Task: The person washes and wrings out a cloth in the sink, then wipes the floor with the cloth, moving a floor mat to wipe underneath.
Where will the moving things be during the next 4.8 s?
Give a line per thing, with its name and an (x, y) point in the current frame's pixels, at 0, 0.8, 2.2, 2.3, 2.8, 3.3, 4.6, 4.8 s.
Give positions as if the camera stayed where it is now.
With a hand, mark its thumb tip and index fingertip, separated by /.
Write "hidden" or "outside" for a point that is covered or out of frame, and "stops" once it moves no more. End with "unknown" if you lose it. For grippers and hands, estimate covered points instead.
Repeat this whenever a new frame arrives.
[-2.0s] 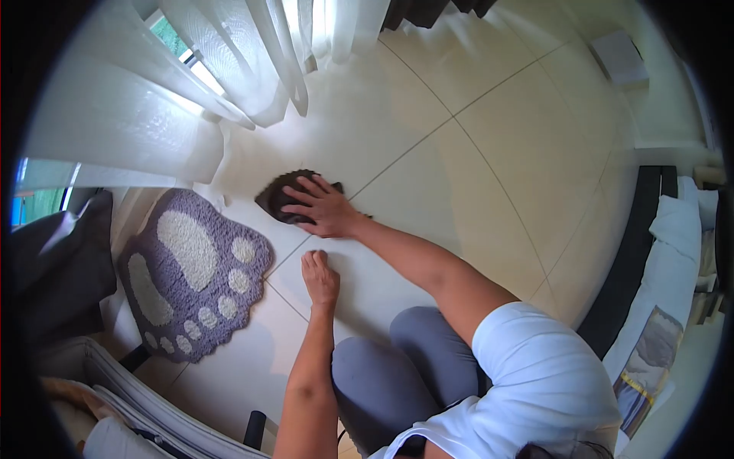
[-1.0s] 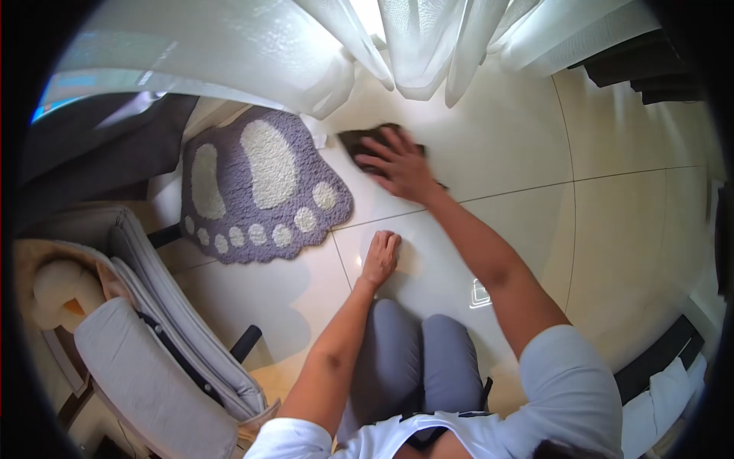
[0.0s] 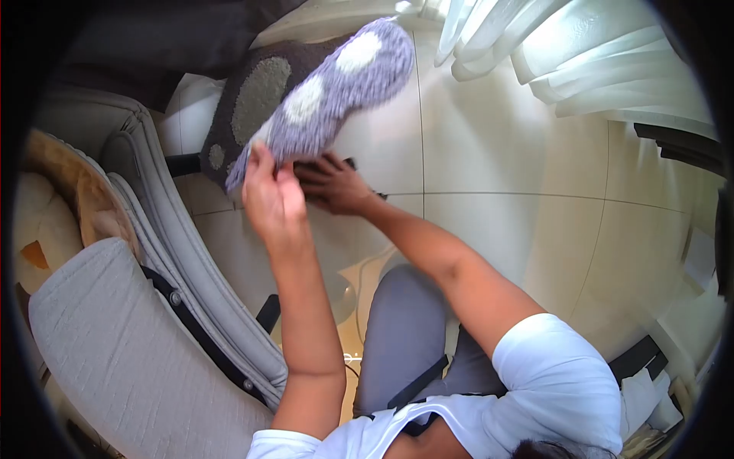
dark brown cloth: (321, 178) (237, 99) (290, 199) (269, 218) (565, 199) (520, 87) (546, 247) (546, 248)
purple footprint floor mat: (296, 103) (360, 189) (313, 115) (313, 118) (335, 121) stops
left hand: (259, 148)/(266, 141) (428, 284)/(428, 283) (312, 138)/(308, 137) (318, 145)/(315, 144) (413, 194)/(410, 193) (428, 121)/(432, 123) (472, 175)/(474, 175) (472, 174)/(473, 178)
right hand: (321, 202)/(304, 185) (232, 118)/(225, 107) (314, 237)/(296, 221) (307, 247)/(289, 233) (555, 196)/(566, 192) (496, 84)/(506, 72) (532, 261)/(541, 244) (533, 260)/(541, 244)

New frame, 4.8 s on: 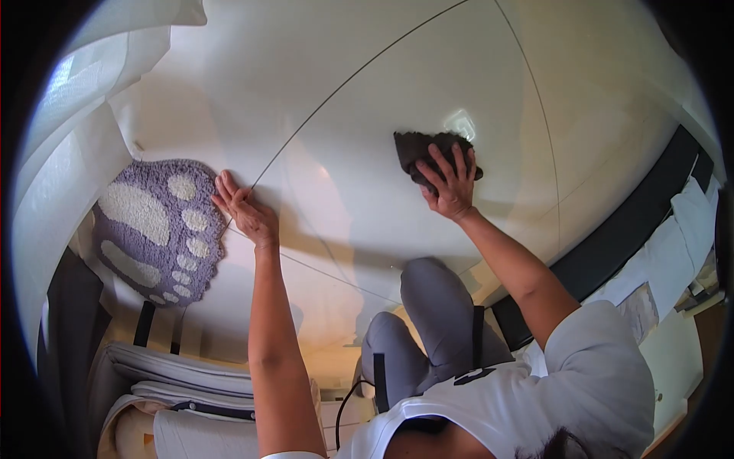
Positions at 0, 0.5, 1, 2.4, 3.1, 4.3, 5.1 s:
dark brown cloth: (434, 158) (435, 161) (434, 164) (247, 298) (538, 225) (302, 323) (355, 293)
left hand: (242, 191)/(247, 191) (244, 193)/(246, 190) (246, 193)/(250, 188) (315, 308)/(313, 310) (312, 313)/(311, 312) (316, 343)/(315, 341) (403, 327)/(402, 329)
right hand: (423, 185)/(417, 164) (422, 183)/(418, 164) (422, 182)/(420, 165) (258, 306)/(248, 303) (530, 213)/(544, 207) (311, 329)/(304, 328) (350, 306)/(343, 303)

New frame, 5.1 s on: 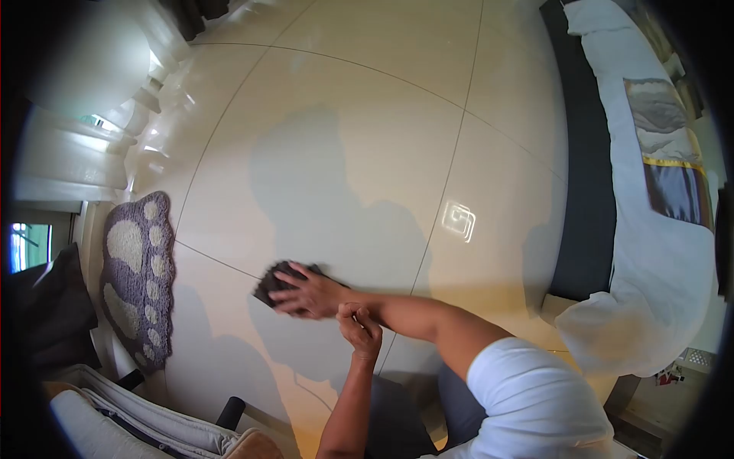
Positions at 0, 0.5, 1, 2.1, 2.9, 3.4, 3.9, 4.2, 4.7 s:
dark brown cloth: (287, 286) (509, 170) (487, 205) (541, 208) (533, 320) (521, 254) (436, 161) (457, 211) (477, 196)
left hand: (356, 306)/(358, 310) (415, 285)/(420, 285) (417, 287)/(421, 287) (418, 286)/(421, 285) (422, 283)/(423, 285) (420, 284)/(422, 286) (419, 285)/(420, 284) (416, 290)/(418, 288) (415, 291)/(413, 291)
right hand: (292, 312)/(276, 301) (494, 167)/(501, 157) (477, 220)/(475, 205) (522, 192)/(534, 188) (520, 320)/(534, 310) (503, 253)/(517, 244) (429, 188)/(425, 167) (463, 234)/(450, 220) (462, 197)/(468, 181)

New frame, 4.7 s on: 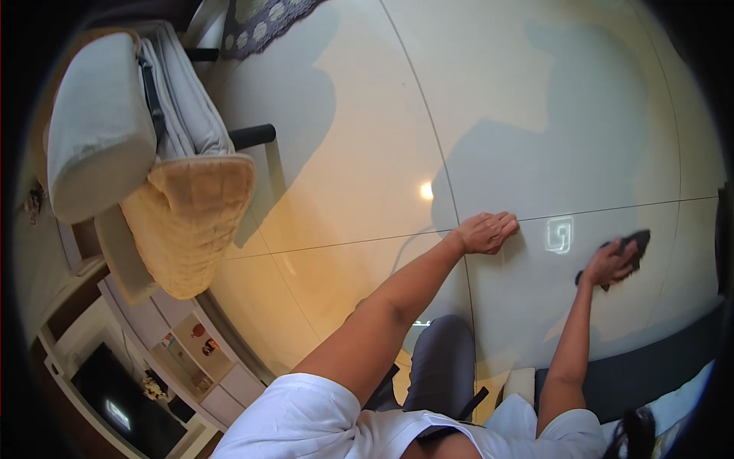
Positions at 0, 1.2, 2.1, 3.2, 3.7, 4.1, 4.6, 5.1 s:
dark brown cloth: (619, 255) (320, 184) (441, 240) (532, 357) (381, 286) (513, 362) (309, 233) (415, 166)
left hand: (508, 231)/(507, 229) (314, 264)/(312, 262) (318, 263)/(316, 261) (318, 262)/(316, 260) (319, 264)/(316, 263) (321, 263)/(318, 260) (310, 266)/(308, 264) (295, 269)/(293, 268)
right hand: (613, 238)/(630, 238) (321, 194)/(308, 182) (422, 245)/(432, 233) (536, 341)/(547, 350) (374, 303)/(376, 291) (515, 346)/(529, 356) (311, 249)/(302, 236) (397, 157)/(410, 144)

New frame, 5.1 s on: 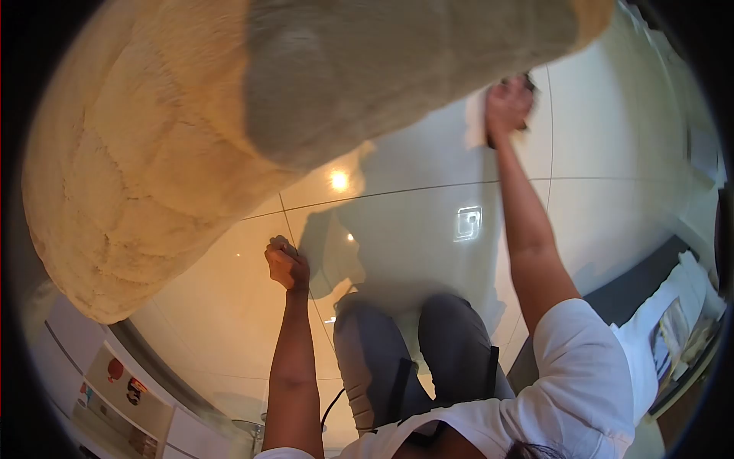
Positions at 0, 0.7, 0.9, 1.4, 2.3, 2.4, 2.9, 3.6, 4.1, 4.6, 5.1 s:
dark brown cloth: (513, 101) (536, 224) (497, 231) (415, 260) (482, 312) (514, 310) (508, 349) (468, 340) (330, 235) (172, 217) (141, 185)
left hand: (282, 247)/(280, 245) (287, 248)/(283, 242) (290, 249)/(286, 244) (295, 250)/(290, 246) (295, 247)/(287, 244) (294, 247)/(285, 243) (289, 241)/(276, 237) (289, 254)/(286, 253) (175, 276)/(173, 274) (179, 273)/(174, 268) (183, 275)/(177, 273)
right hand: (490, 89)/(511, 80) (530, 211)/(545, 206) (483, 224)/(498, 216) (405, 279)/(409, 259) (463, 316)/(480, 307) (499, 308)/(514, 302) (505, 343)/(513, 344) (451, 334)/(467, 330) (303, 242)/(314, 222) (173, 237)/(164, 217) (141, 203)/(134, 184)

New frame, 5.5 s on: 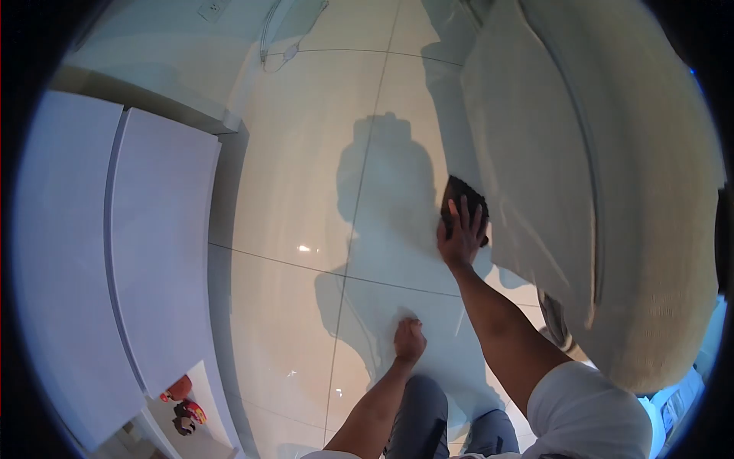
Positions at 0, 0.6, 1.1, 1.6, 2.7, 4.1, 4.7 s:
dark brown cloth: (463, 210) (462, 204) (416, 73) (378, 53) (247, 122) outside (289, 12)
left hand: (417, 329)/(418, 321) (297, 160)/(296, 151) (298, 166)/(295, 157) (299, 168)/(296, 156) (304, 162)/(296, 154) (319, 53)/(320, 47) (322, 56)/(320, 47)
right hand: (442, 223)/(453, 199) (443, 222)/(452, 199) (396, 79)/(410, 66) (366, 67)/(365, 52) (245, 114)/(245, 105) (305, 3)/outside (287, 22)/(286, 20)

